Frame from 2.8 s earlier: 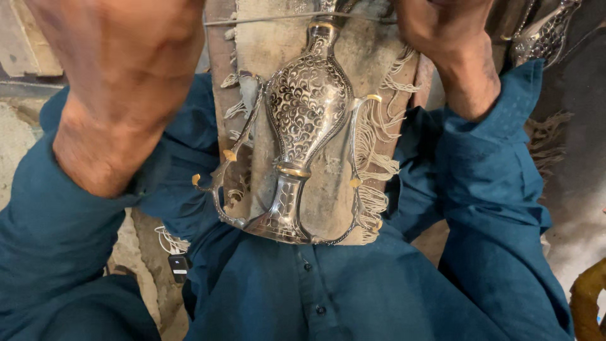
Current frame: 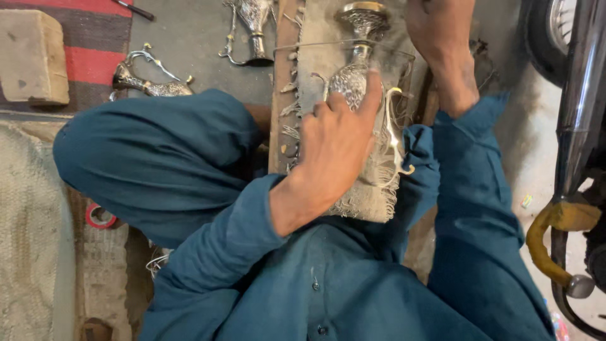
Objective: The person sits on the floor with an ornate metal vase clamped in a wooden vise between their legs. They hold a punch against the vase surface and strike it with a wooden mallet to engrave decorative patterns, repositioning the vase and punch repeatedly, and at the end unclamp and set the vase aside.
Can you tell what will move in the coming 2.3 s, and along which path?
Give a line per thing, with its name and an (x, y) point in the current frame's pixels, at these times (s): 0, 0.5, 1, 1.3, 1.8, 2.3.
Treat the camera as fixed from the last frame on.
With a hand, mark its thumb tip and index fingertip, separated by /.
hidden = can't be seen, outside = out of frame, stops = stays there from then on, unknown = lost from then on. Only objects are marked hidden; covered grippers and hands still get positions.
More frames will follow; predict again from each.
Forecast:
ornate engraved silver vase with two handles: (354, 95) (337, 89) (237, 78) outside (254, 14) (255, 15)
thin clamping cord: hidden hidden (331, 24) (331, 44) (335, 56) (337, 60)
left hand: (367, 131)/(370, 70) (338, 113)/(350, 61) (213, 129)/(203, 60) (229, 8)/outside (266, 40)/(253, 5) (151, 122)/(159, 85)

